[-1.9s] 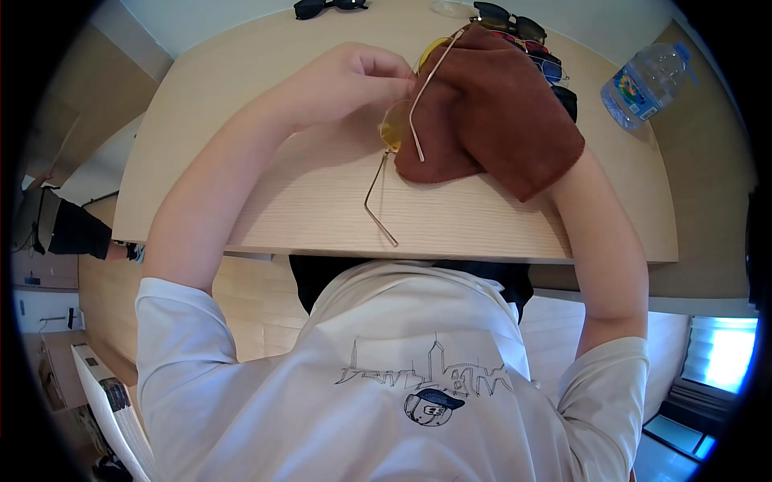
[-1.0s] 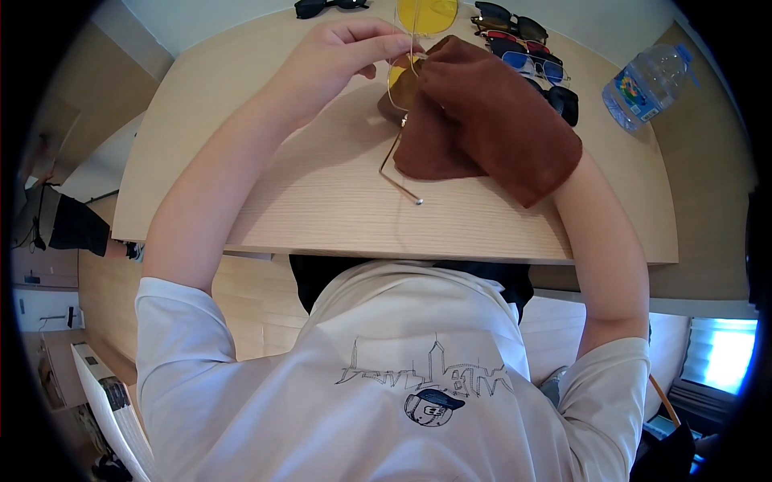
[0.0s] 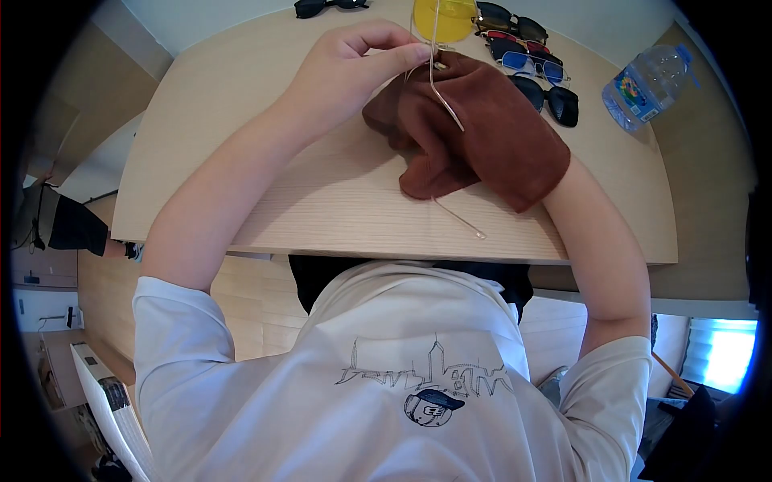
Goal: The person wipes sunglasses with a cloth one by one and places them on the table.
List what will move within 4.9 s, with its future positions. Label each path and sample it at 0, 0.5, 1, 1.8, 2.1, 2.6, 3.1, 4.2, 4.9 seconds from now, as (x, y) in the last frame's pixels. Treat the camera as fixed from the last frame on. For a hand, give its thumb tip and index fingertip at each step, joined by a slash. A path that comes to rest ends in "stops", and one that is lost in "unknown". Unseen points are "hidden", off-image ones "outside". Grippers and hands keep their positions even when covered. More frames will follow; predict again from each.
yellow-lens sunglasses with gold frame: (433, 52) (427, 48) (414, 33) (424, 49) (419, 46) (430, 54) (426, 49) (427, 54) (430, 56)
left hand: (419, 54)/(426, 59) (415, 51)/(425, 57) (395, 32)/(405, 37) (413, 51)/(419, 57) (408, 46)/(418, 53) (419, 60)/(420, 65) (415, 51)/(421, 55) (416, 57)/(417, 62) (418, 58)/(421, 62)
right hand: (422, 158)/(430, 135) (425, 106)/(418, 110) (435, 133)/(423, 110) (423, 133)/(429, 114) (423, 126)/(421, 116) (423, 127)/(419, 116) (425, 126)/(421, 117) (418, 125)/(417, 115) (427, 129)/(424, 121)

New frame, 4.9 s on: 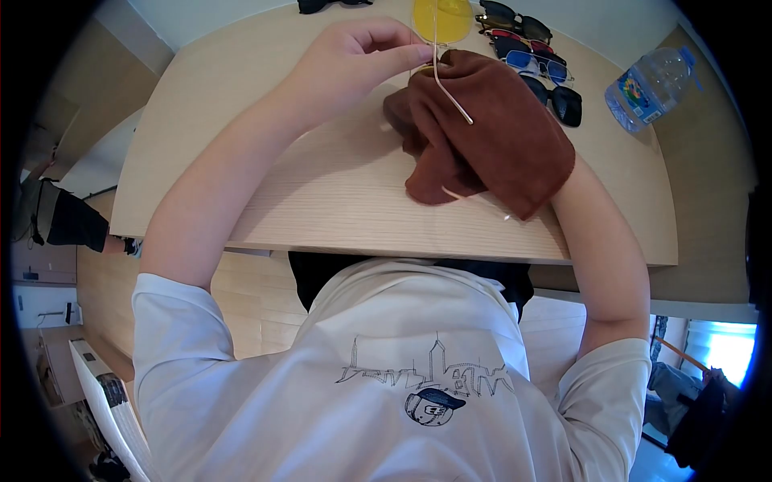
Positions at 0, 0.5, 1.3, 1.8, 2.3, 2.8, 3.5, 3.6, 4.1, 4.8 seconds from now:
yellow-lens sunglasses with gold frame: (434, 53) (430, 48) (419, 46) (387, 18) (395, 28) (421, 47) (428, 50) (425, 49) (414, 54) (395, 42)
brown cleaning cloth: (485, 130) (486, 127) (484, 122) (490, 114) (472, 119) (476, 118) (480, 120) stops
left hand: (422, 54)/(425, 59) (420, 49)/(427, 53) (412, 46)/(416, 56) (365, 7)/(378, 17) (377, 22)/(385, 31) (407, 47)/(414, 51) (411, 62)/(414, 50) (409, 56)/(412, 41) (411, 73)/(452, 37) (398, 38)/(379, 16)
right hand: (431, 127)/(428, 119) (431, 123)/(435, 115) (443, 100)/(426, 80) (438, 125)/(429, 108) (440, 156)/(435, 146) (429, 150)/(431, 119) (433, 125)/(422, 102) (432, 124)/(420, 101) (429, 128)/(427, 111) (442, 119)/(448, 109)

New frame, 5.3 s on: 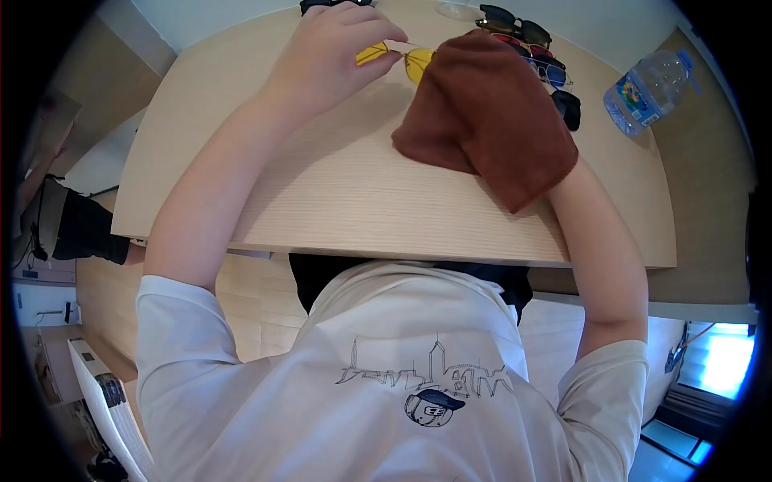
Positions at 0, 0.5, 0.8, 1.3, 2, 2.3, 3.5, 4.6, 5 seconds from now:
yellow-lens sunglasses with gold frame: (401, 51) (361, 28) (428, 44) (571, 114) stops
brown cleaning cloth: (489, 116) (512, 116) (461, 169) (458, 187) (461, 184) (474, 174) (487, 144) (497, 119) (496, 116)
black sunglasses: (332, 2) (332, 2) (332, 2) (332, 2) (332, 2) (332, 2) (351, 35) (360, 49) (433, 58)
left hand: (390, 57)/(399, 38) (359, 30)/(359, 13) (403, 45)/(403, 28) (544, 115)/(540, 98) (560, 113)/(556, 95) (507, 60)/(512, 48) (348, 27)/(350, 29) (373, 32)/(361, 38) (428, 52)/(426, 56)
right hand: (439, 110)/(450, 98) (453, 98)/(460, 95) (412, 191)/(410, 184) (399, 207)/(391, 203) (435, 204)/(432, 194) (440, 197)/(440, 193) (451, 157)/(456, 155) (454, 114)/(457, 114) (446, 104)/(440, 100)

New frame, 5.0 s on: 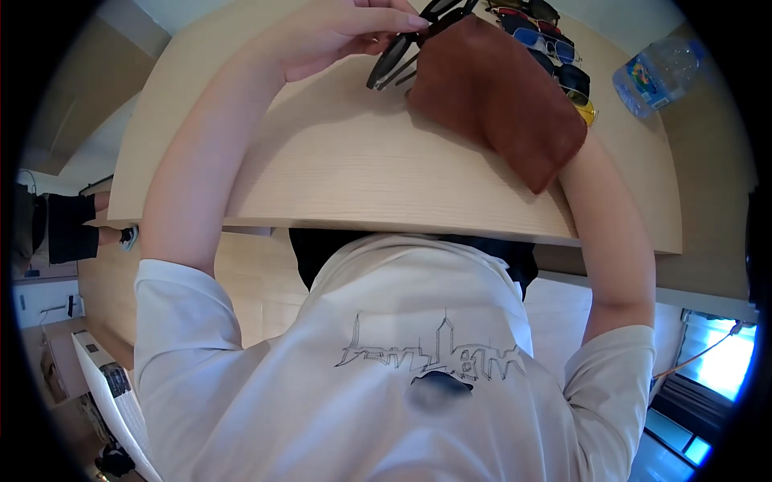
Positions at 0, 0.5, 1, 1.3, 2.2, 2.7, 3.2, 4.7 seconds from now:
brown cleaning cloth: (498, 96) (497, 96) (512, 90) (513, 85) (505, 75) (498, 81) (496, 82) (484, 93)
black sunglasses: (417, 29) (408, 17) (405, 46) (411, 49) (410, 8) outside outside (400, 13)
left hand: (415, 21)/(413, 27) (404, 15)/(405, 24) (404, 26)/(403, 35) (415, 38)/(403, 44) (405, 21)/(405, 16) (394, 9)/(396, 2) outside (407, 8)/(399, 19)
right hand: (439, 81)/(432, 77) (448, 84)/(450, 80) (481, 3)/(453, 47) outside/(481, 40) (470, 84)/(471, 76) (459, 104)/(444, 77) (455, 107)/(437, 75) (444, 105)/(434, 91)

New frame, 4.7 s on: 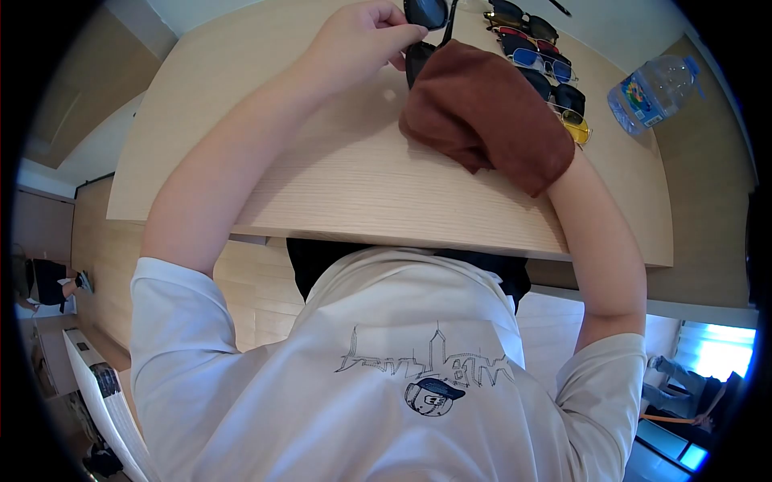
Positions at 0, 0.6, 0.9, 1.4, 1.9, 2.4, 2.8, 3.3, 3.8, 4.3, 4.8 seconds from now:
brown cleaning cloth: (487, 113) (491, 106) (497, 98) (524, 90) (511, 97) (489, 120) (510, 98) (544, 85) (530, 98) (527, 96) (528, 92)
black sunglasses: (423, 36) (412, 48) (409, 49) (408, 35) (408, 24) (417, 42) (415, 50) (430, 51) (436, 42) (419, 21) (390, 4)
left hand: (418, 30)/(410, 40) (414, 44)/(410, 50) (411, 46)/(410, 51) (406, 32)/(403, 37) (405, 18)/(399, 29) (419, 36)/(408, 46) (416, 47)/(406, 53) (427, 46)/(419, 48) (429, 53)/(425, 41) (412, 22)/(409, 24) (385, 2)/(381, 7)
right hand: (450, 123)/(442, 110) (446, 108)/(432, 93) (448, 94)/(444, 79) (476, 85)/(474, 85) (459, 87)/(457, 89) (434, 120)/(430, 109) (460, 79)/(460, 75) (486, 75)/(490, 71) (496, 23)/(484, 57) (487, 23)/(486, 53) (454, 79)/(479, 75)

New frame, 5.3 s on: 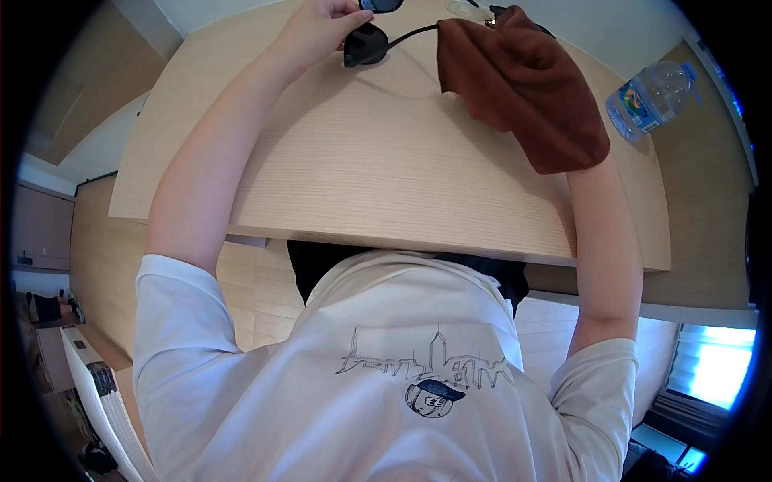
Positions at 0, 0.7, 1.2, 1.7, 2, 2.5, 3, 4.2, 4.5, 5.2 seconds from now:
brown cleaning cloth: (531, 89) (539, 96) (515, 115) (517, 103) stops
black sunglasses: (372, 18) (434, 56) (445, 88) (450, 86) (449, 83) stops
left hand: (365, 14)/(364, 22) (427, 49)/(426, 55) (441, 90)/(437, 92) (444, 87)/(435, 92) (443, 83)/(434, 88) (439, 82)/(436, 85) (423, 31)/(424, 55) (443, 86)/(440, 87) stops
right hand: (491, 40)/(495, 47) (460, 67)/(470, 61) (468, 116)/(460, 96) (477, 106)/(466, 81) (463, 98)/(464, 78) (463, 108)/(466, 90) (469, 114)/(472, 81) (466, 107)/(465, 83) (465, 103)/(459, 75) (468, 112)/(464, 72)

